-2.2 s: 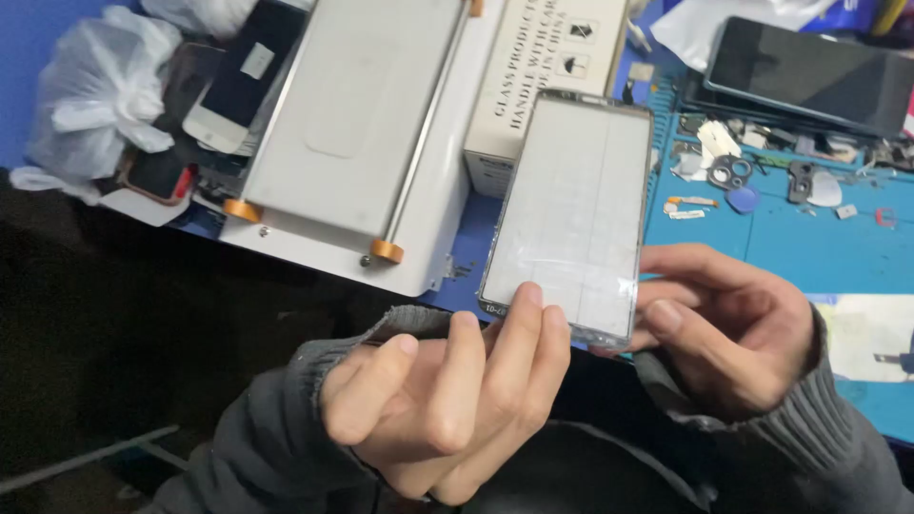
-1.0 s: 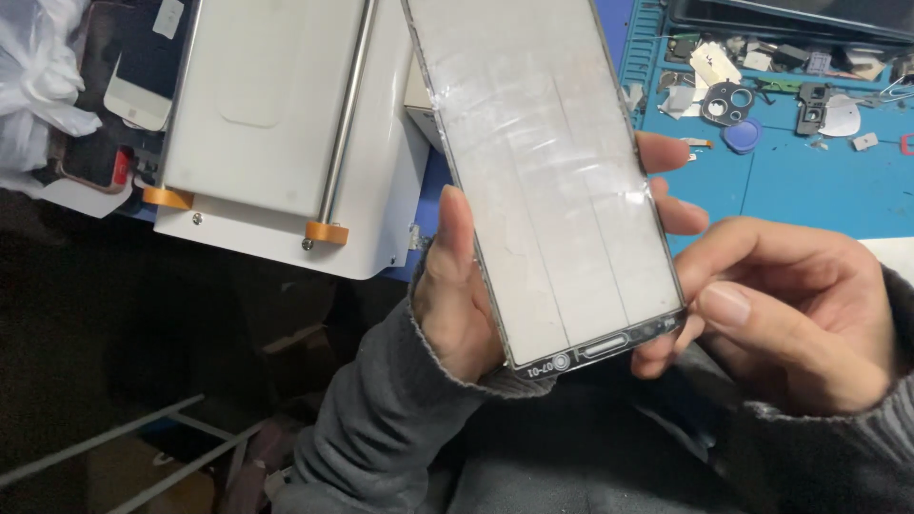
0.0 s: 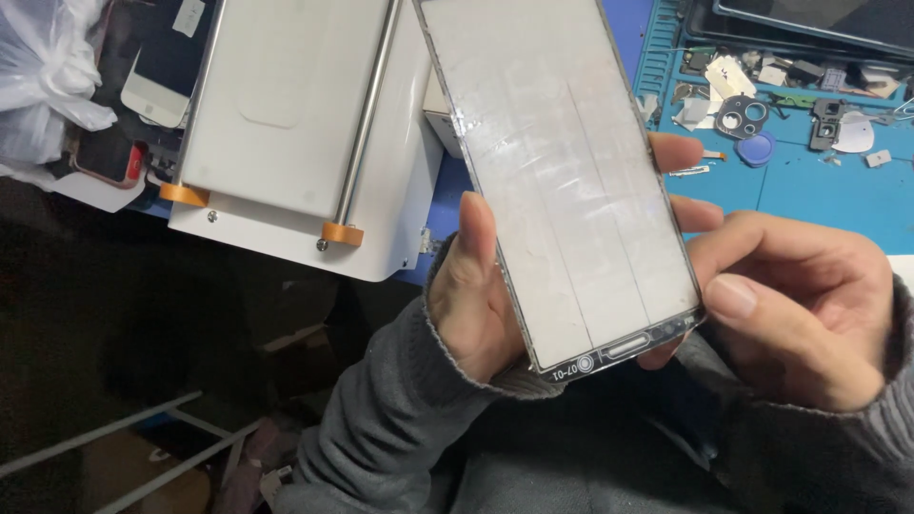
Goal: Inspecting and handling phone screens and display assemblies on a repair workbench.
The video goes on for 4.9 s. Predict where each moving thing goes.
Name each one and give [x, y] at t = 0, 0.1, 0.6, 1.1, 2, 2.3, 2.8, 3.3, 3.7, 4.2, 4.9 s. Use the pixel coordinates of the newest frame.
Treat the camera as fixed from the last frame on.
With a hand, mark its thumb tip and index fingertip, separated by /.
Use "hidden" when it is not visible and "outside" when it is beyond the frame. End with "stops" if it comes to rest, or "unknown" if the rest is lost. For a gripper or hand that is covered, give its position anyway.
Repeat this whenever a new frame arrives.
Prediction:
phone touchscreen glass with black border and white film: [557, 171] [554, 169] [538, 165] [540, 161] [547, 155] [539, 150] [552, 143] [541, 134] [539, 126] [545, 130] [535, 119]
left hand: [465, 203]/[592, 148] [474, 204]/[600, 152] [466, 224]/[664, 138] [443, 204]/[657, 125] [462, 193]/[597, 121] [442, 183]/[608, 113] [454, 182]/[554, 135] [451, 181]/[547, 112] [461, 181]/[549, 126] [459, 184]/[551, 125] [464, 185]/[560, 126]
right hand: [713, 285]/[682, 303] [701, 284]/[677, 306] [688, 269]/[665, 294] [662, 288]/[668, 286] [692, 266]/[675, 290] [692, 269]/[678, 293] [709, 258]/[704, 292] [701, 249]/[668, 275] [679, 251]/[656, 276] [668, 262]/[670, 282] [661, 253]/[635, 276]

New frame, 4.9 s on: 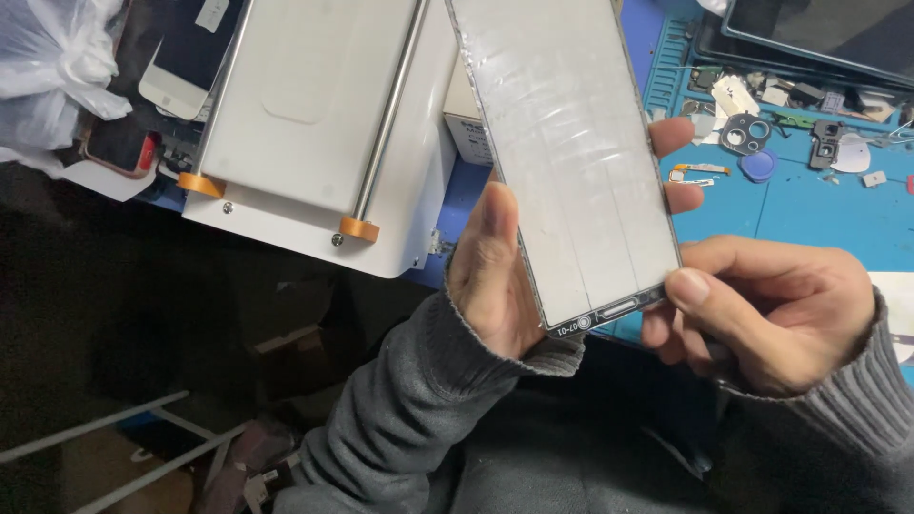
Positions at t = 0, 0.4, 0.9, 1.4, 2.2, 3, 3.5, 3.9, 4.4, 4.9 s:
phone touchscreen glass with black border and white film: [564, 138] [578, 212] [675, 362] [672, 374] [684, 380] [682, 371] [682, 360] [664, 326] [700, 233] [696, 226]
left hand: [495, 197]/[586, 146] [496, 269]/[556, 182] [592, 378]/[746, 293] [622, 400]/[734, 312] [631, 427]/[730, 301] [635, 420]/[741, 305] [637, 405]/[740, 285] [613, 371]/[706, 266] [681, 299]/[622, 180] [665, 307]/[546, 206]
right hand: [680, 273]/[652, 294] [672, 311]/[663, 320] [795, 217]/[759, 215] [779, 212]/[765, 242] [767, 213]/[747, 209] [740, 224]/[733, 206] [745, 195]/[729, 179] [766, 200]/[732, 175] [801, 298]/[756, 259] [794, 264]/[781, 234]

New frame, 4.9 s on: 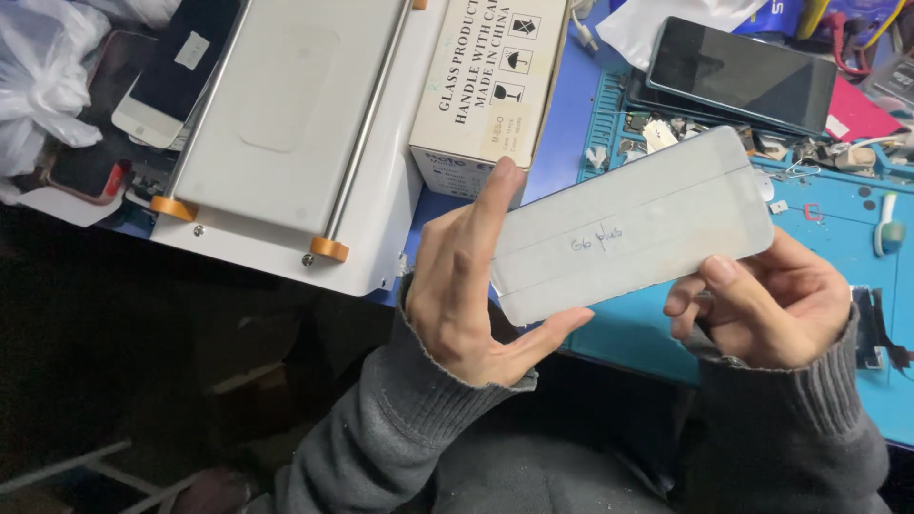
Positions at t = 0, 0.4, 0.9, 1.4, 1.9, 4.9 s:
phone touchscreen glass with black border and white film: [631, 228] [678, 208] [630, 220] [617, 277] [664, 244] [681, 242]
left hand: [604, 294]/[502, 198] [530, 326]/[388, 203] [576, 408]/[566, 261] [529, 408]/[604, 324] [520, 359]/[534, 372] [528, 358]/[551, 379]
right hand: [713, 266]/[704, 241] [768, 255]/[769, 230] [682, 269]/[690, 267] [629, 392]/[607, 339] [687, 357]/[683, 335] [705, 382]/[742, 332]

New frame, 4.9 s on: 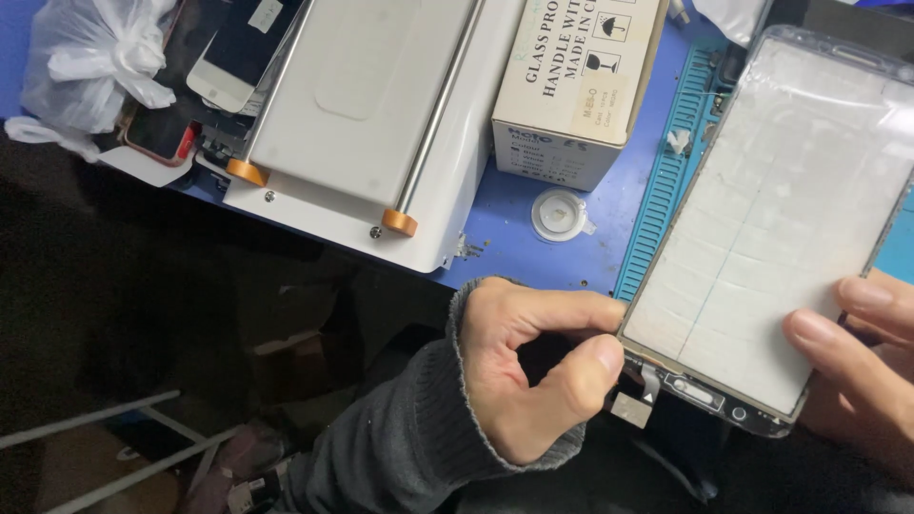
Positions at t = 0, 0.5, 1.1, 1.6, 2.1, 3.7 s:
phone touchscreen glass with black border and white film: [774, 228] [758, 218] [697, 211] [672, 188] [668, 177] [682, 209]
left hand: [618, 345]/[638, 370] [643, 338]/[586, 400] [636, 305]/[653, 368] [616, 288]/[606, 359] [626, 285]/[622, 348] [637, 297]/[643, 273]

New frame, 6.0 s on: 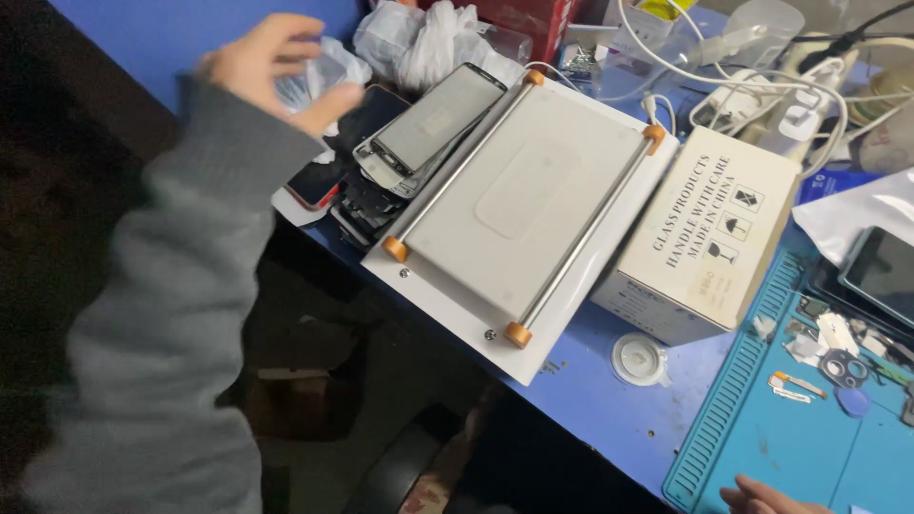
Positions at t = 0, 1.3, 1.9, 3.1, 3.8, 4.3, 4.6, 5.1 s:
left hand: [359, 99]/[324, 37] outside outside outside outside outside outside outside

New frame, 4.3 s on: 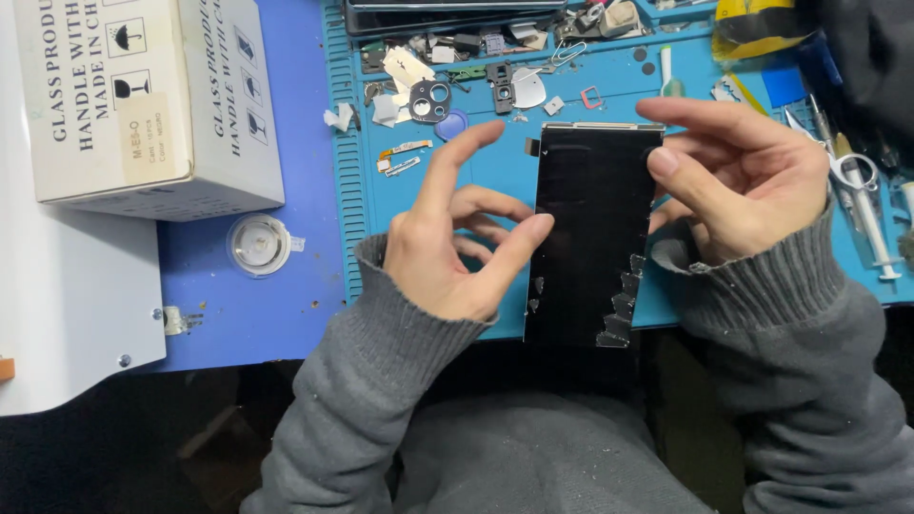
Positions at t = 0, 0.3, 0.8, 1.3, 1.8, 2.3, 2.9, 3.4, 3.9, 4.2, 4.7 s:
black LCD panel with silver back: [590, 234] [585, 224] [583, 211] [574, 221] [562, 219] stops
left hand: [545, 221]/[499, 131] [548, 204]/[515, 124] [542, 200]/[520, 132] [520, 191]/[484, 124] [523, 146]/[537, 144] [533, 150]/[539, 138] [532, 148]/[541, 131] stops
right hand: [649, 149]/[651, 107] [645, 155]/[646, 123] [641, 142]/[650, 120] [628, 154]/[634, 126] [618, 150]/[617, 125] [619, 116]/[624, 140] [619, 120]/[623, 139] [623, 125]/[626, 140] [622, 129]/[623, 144] [621, 113]/[627, 136] [619, 128]/[623, 141]

